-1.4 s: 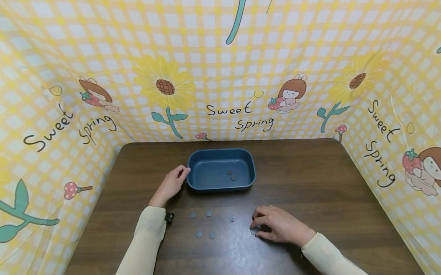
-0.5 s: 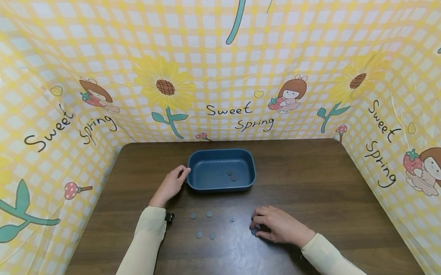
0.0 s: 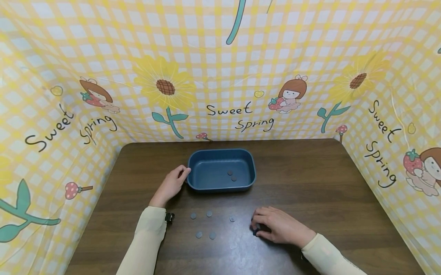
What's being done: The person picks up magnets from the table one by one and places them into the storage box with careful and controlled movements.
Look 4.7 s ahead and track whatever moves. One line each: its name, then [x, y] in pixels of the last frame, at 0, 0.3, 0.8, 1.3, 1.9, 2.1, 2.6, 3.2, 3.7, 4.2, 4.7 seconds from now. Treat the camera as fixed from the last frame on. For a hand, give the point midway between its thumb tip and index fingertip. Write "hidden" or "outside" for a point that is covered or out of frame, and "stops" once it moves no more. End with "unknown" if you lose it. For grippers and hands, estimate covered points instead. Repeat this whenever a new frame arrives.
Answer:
small dark round magnet: [255, 232] [256, 233] [253, 231] [246, 223] [240, 211] [240, 207] [237, 193] [230, 184] [226, 179] [223, 175] [223, 176]
right hand: [247, 230] [249, 231] [247, 229] [241, 221] [235, 210] [234, 206] [231, 194] [225, 183] [221, 177] [218, 174] [217, 174]

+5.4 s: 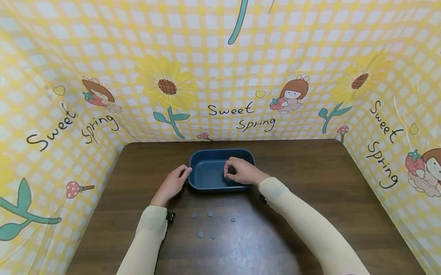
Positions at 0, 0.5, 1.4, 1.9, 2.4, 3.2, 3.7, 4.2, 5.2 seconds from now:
right hand: [218, 174] [217, 176] [218, 176] [218, 176] [218, 176] [217, 172] [219, 173] [224, 181] [228, 202]

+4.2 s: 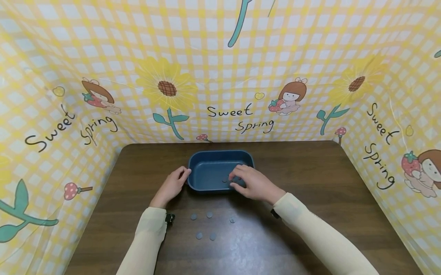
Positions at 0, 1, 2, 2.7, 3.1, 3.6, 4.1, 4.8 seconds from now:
right hand: [223, 182] [228, 203] [224, 216] [224, 218] [225, 218] stops

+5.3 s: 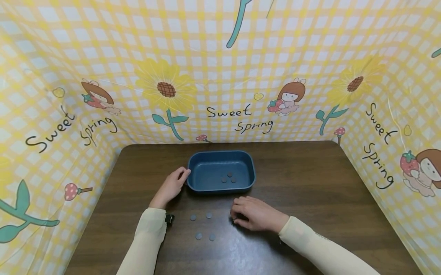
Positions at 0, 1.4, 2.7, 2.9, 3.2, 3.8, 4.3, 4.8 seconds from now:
small dark round magnet: [232, 222] [230, 201] [224, 181] [223, 178] [223, 176] [223, 171] stops
right hand: [227, 219] [224, 200] [219, 179] [219, 177] [218, 174] [217, 170] stops

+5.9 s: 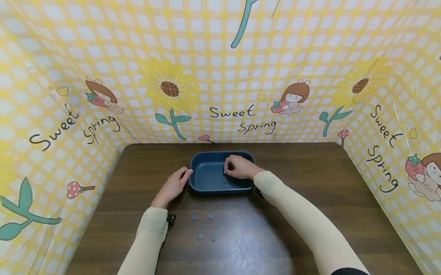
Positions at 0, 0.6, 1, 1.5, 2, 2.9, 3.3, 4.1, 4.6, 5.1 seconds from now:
right hand: [218, 171] [218, 170] [218, 170] [218, 170] [218, 168] [222, 176] [224, 187] [220, 205] [215, 216] [209, 227]

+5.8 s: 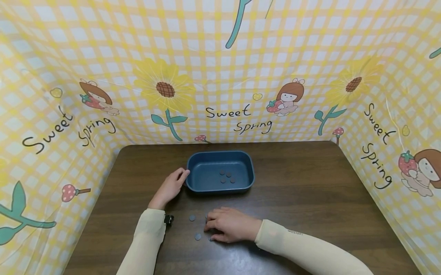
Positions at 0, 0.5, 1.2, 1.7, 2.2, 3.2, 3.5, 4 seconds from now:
small dark round magnet: [211, 238] [211, 238] [213, 236] [213, 236] [213, 235] [215, 235] [216, 235] [216, 225]
right hand: [201, 234] [201, 235] [204, 233] [204, 235] [205, 235] [209, 234] [210, 234] [210, 222]

